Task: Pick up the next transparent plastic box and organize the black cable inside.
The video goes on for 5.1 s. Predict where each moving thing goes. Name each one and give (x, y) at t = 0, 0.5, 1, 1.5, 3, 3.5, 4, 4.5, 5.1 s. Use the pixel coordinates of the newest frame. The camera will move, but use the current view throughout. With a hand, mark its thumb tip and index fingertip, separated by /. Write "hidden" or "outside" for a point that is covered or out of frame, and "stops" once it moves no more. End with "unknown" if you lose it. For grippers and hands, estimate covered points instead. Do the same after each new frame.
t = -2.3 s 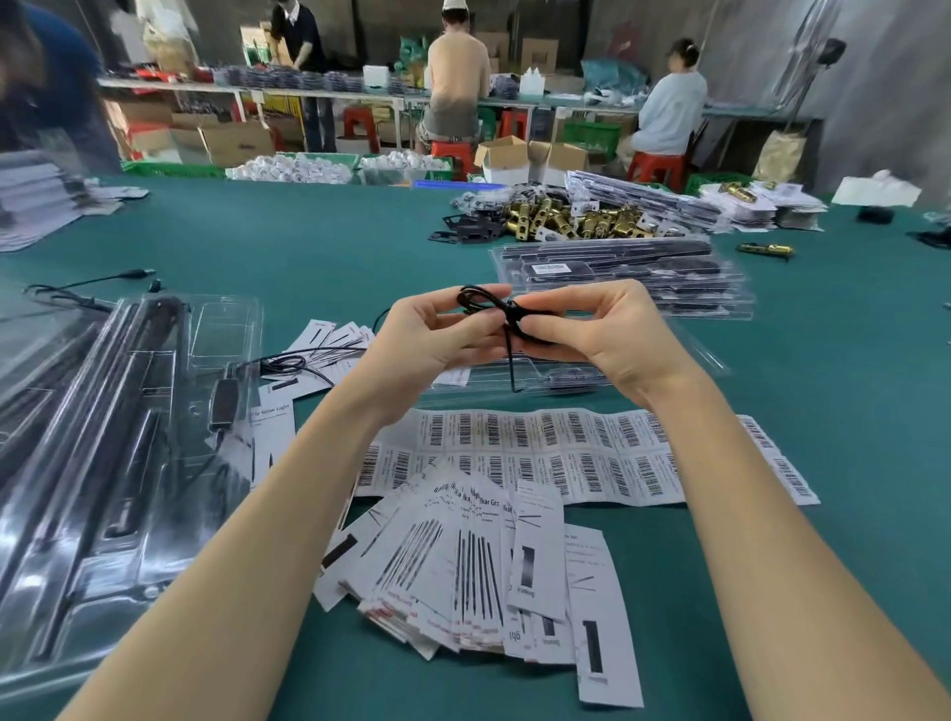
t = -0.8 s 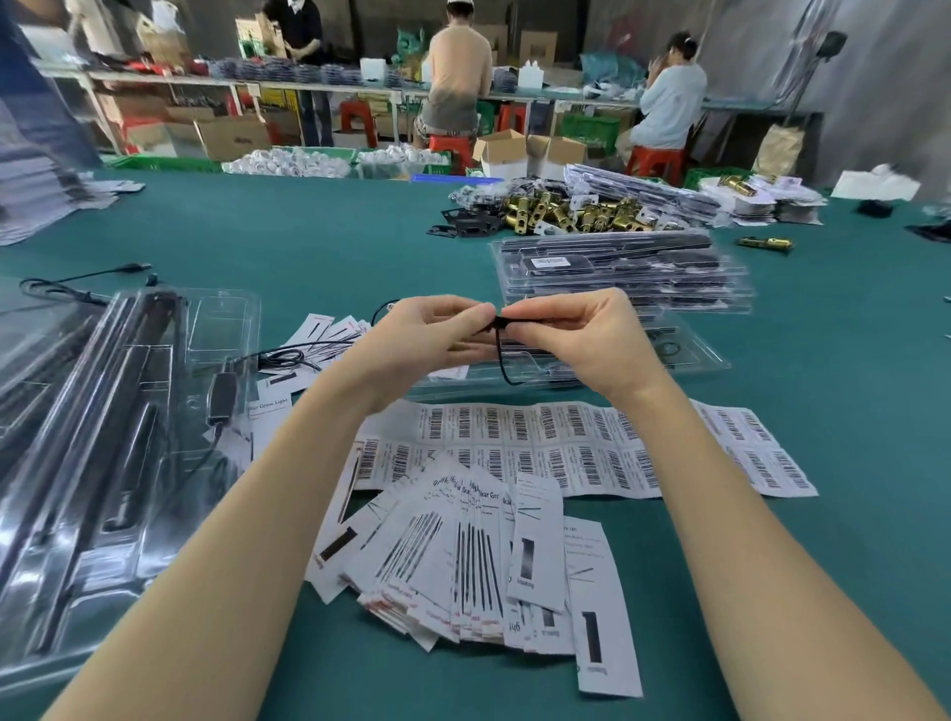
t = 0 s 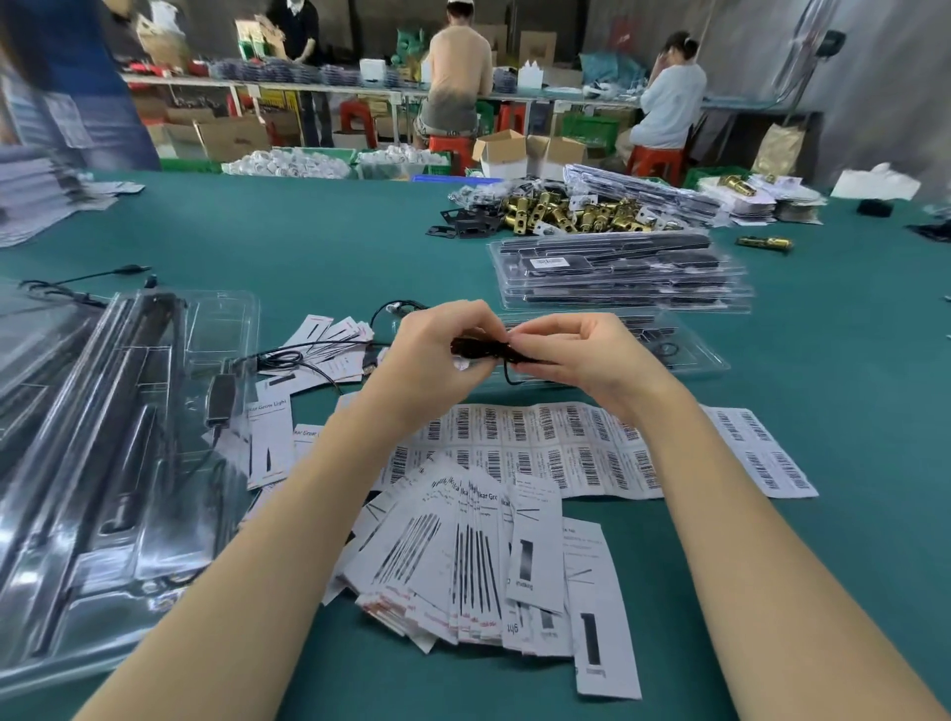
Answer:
black cable: (487, 349) (490, 357) (493, 361) (494, 379) (487, 361) (494, 364) (500, 362) (490, 360) (492, 363)
left hand: (491, 359)/(501, 341) (495, 369)/(501, 346) (488, 373)/(499, 352) (475, 387)/(489, 364) (462, 349)/(473, 356) (485, 366)/(476, 356) (526, 385)/(497, 344) (528, 391)/(506, 354) (520, 411)/(482, 335)
right hand: (513, 343)/(509, 340) (500, 367)/(498, 349) (514, 364)/(504, 323) (526, 370)/(515, 362) (527, 339)/(523, 346) stops

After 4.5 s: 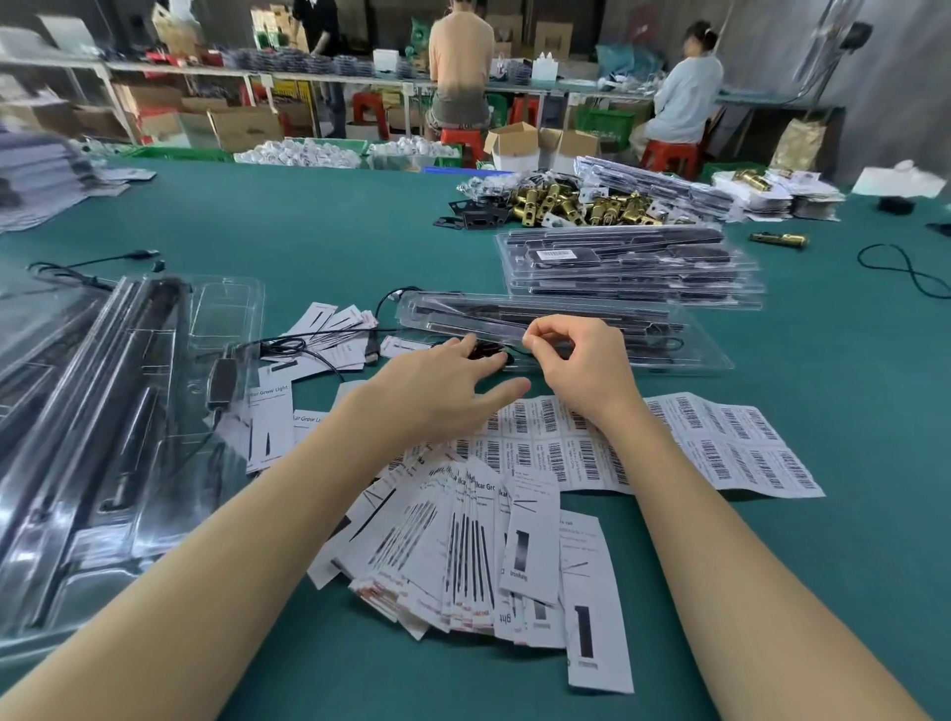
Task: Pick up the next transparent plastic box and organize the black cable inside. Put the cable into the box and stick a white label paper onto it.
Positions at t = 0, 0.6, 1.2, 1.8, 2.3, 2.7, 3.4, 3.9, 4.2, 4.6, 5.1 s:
white label card: hidden hidden hidden hidden (345, 328) (339, 319) (468, 300) (473, 329) (476, 338) stops
left hand: (530, 383)/(509, 345) (521, 403)/(485, 326) (519, 389)/(487, 336) (492, 395)/(482, 362) (466, 413)/(456, 351) (476, 404)/(479, 365) (517, 384)/(491, 344) (514, 385)/(486, 346) (514, 385)/(490, 352) (518, 385)/(486, 379) (513, 390)/(483, 365)
right hand: (530, 335)/(522, 343) (530, 335)/(523, 343) (524, 346)/(521, 349) (389, 320)/(356, 301) (366, 328)/(334, 321) (356, 299)/(343, 297) (493, 316)/(481, 320) (514, 344)/(508, 343) (520, 348)/(518, 357) (514, 357)/(509, 360) (507, 348)/(501, 346)

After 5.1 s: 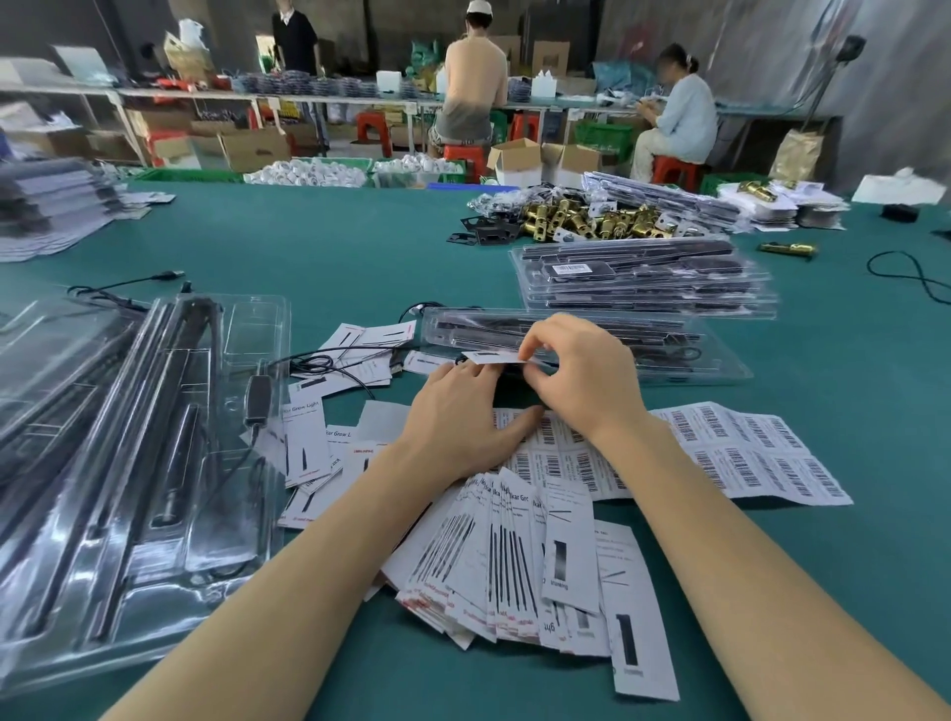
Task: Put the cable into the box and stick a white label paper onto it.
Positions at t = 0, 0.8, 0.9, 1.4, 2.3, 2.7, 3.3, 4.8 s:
black cable: (510, 373) (504, 370) (506, 371) (499, 372) (486, 362) (488, 363) (508, 370) (521, 369)
left hand: (539, 402)/(507, 378) (537, 410)/(507, 378) (536, 412)/(506, 381) (515, 401)/(505, 398) (491, 409)/(466, 342) (493, 398)/(469, 344) (510, 398)/(498, 344) (536, 413)/(505, 350)
right hand: (531, 361)/(526, 359) (515, 355)/(519, 354) (517, 359)/(522, 353) (514, 360)/(526, 358) (501, 362)/(507, 342) (503, 362)/(510, 342) (517, 362)/(518, 345) (549, 360)/(552, 350)

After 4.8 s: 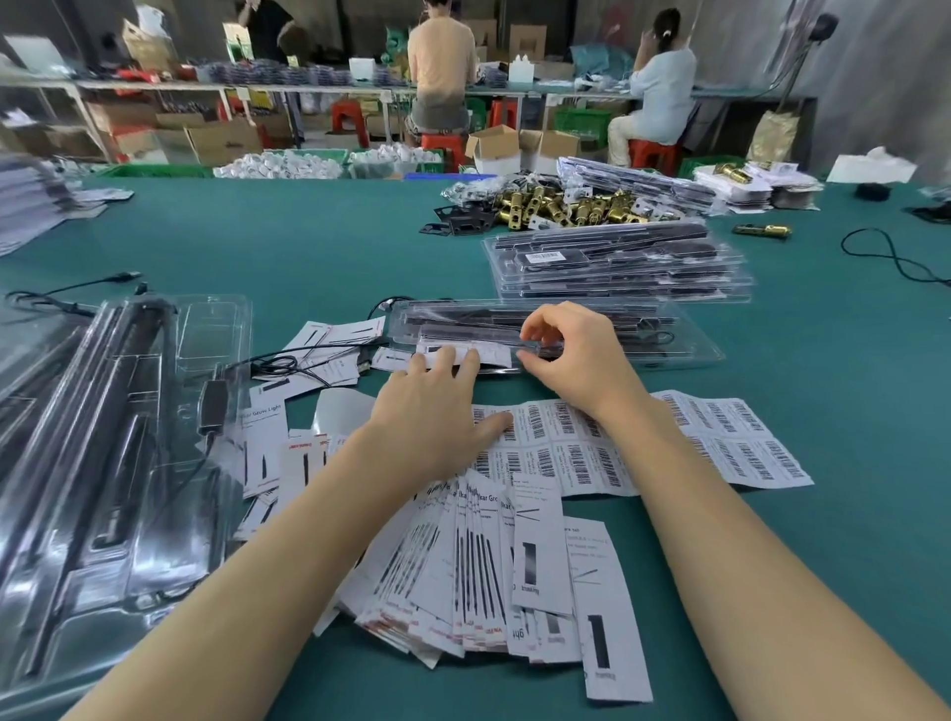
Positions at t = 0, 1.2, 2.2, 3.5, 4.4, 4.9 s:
black cable: (495, 369) (495, 369) (495, 369) (495, 369) (495, 369) (473, 358)
clear plastic box with black rods: (553, 333) (553, 332) (550, 331) (551, 333) (552, 332) (547, 307)
left hand: (508, 408)/(476, 344) (517, 412)/(460, 337) (513, 410)/(447, 339) (427, 372)/(431, 380) (394, 355)/(388, 367) (394, 336)/(399, 330)
right hand: (522, 353)/(524, 343) (499, 344)/(492, 335) (508, 349)/(499, 344) (509, 370)/(500, 355) (493, 365)/(493, 367) (489, 369)/(487, 364)

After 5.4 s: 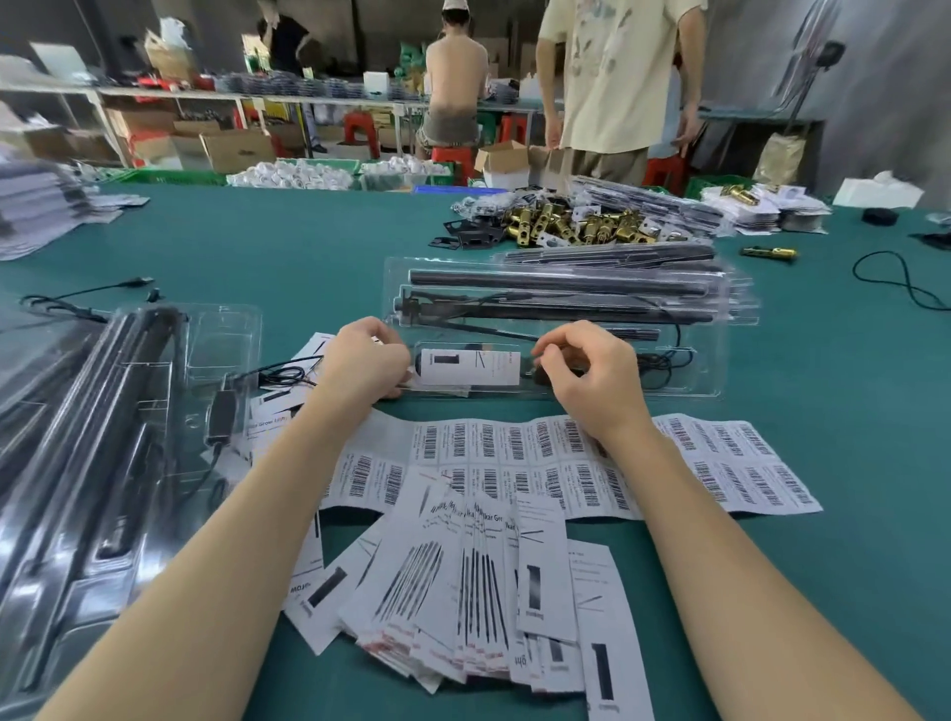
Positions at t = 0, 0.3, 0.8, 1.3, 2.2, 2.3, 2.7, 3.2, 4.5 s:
black cable: (530, 372) (537, 372) (527, 325) (545, 345) (565, 350) (557, 346) (540, 339) (499, 341) (513, 320)
clear plastic box with black rods: (554, 327) (555, 329) (511, 296) (554, 296) (569, 302) (559, 301) (541, 287) (497, 295) (518, 316)
white label card: (470, 367) (471, 363) (442, 329) (469, 342) (494, 355) (486, 352) (458, 341) (413, 341) (429, 322)
left hand: (388, 361)/(400, 352) (397, 353)/(403, 349) (382, 340)/(382, 324) (400, 350)/(403, 333) (432, 375)/(426, 346) (425, 373)/(417, 345) (389, 355)/(391, 332) (340, 347)/(348, 329) (389, 313)/(389, 311)
right hand: (549, 347)/(536, 355) (565, 347)/(543, 348) (557, 343)/(554, 384) (547, 329)/(552, 331) (568, 332)/(573, 331) (560, 329)/(566, 328) (565, 317)/(566, 319) (647, 325)/(647, 315) (657, 312)/(674, 316)

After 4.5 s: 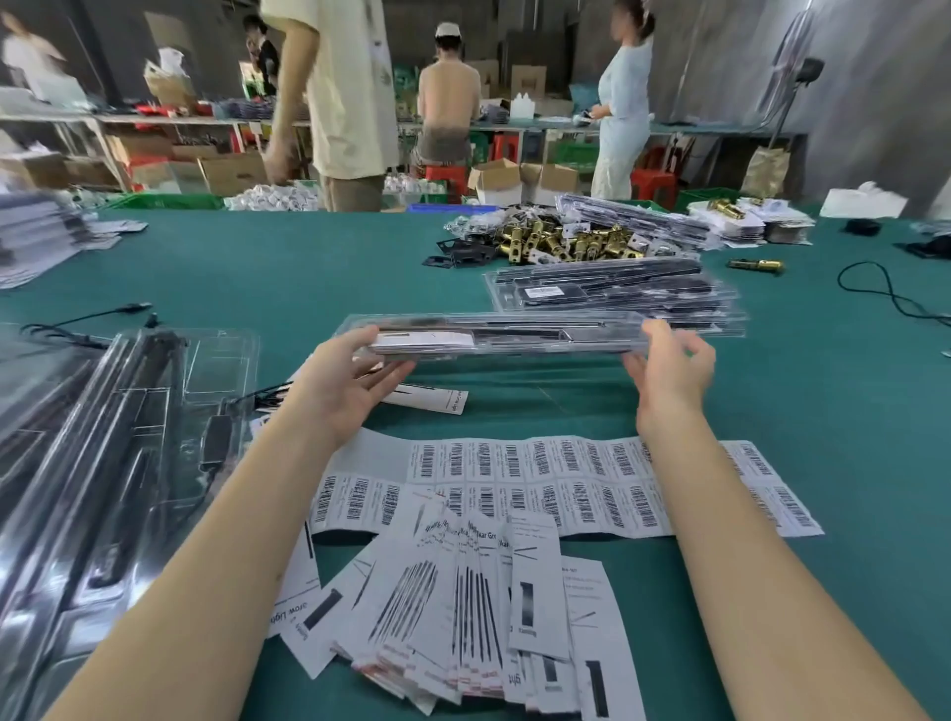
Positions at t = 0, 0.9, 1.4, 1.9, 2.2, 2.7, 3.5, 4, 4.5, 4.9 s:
black cable: (502, 339) (495, 350) (525, 299) (561, 236) (572, 316) (566, 356) hidden hidden hidden hidden
clear plastic box with black rods: (508, 334) (499, 345) (491, 331) (521, 281) (527, 335) (564, 339) (609, 360) stops
barcode sticker sheet: (559, 483) (559, 483) (559, 483) (559, 483) (559, 483) (559, 483) (559, 483) (567, 465) (567, 437) (560, 437)
left hand: (382, 333)/(382, 331) (380, 312)/(370, 328) (323, 286)/(371, 329) (439, 315)/(448, 350) (495, 358)/(500, 373) (452, 352)/(424, 351) (460, 402)/(456, 370) (467, 390)/(469, 395) (455, 377)/(463, 384) (458, 370)/(467, 382)
right hand: (643, 327)/(661, 330) (533, 359)/(522, 353) (521, 334)/(508, 313) (563, 231)/(571, 219) (570, 312)/(563, 312) (572, 359)/(582, 353) (504, 414)/(509, 419) (519, 422)/(509, 417) (482, 374)/(472, 361) (469, 382)/(464, 368)

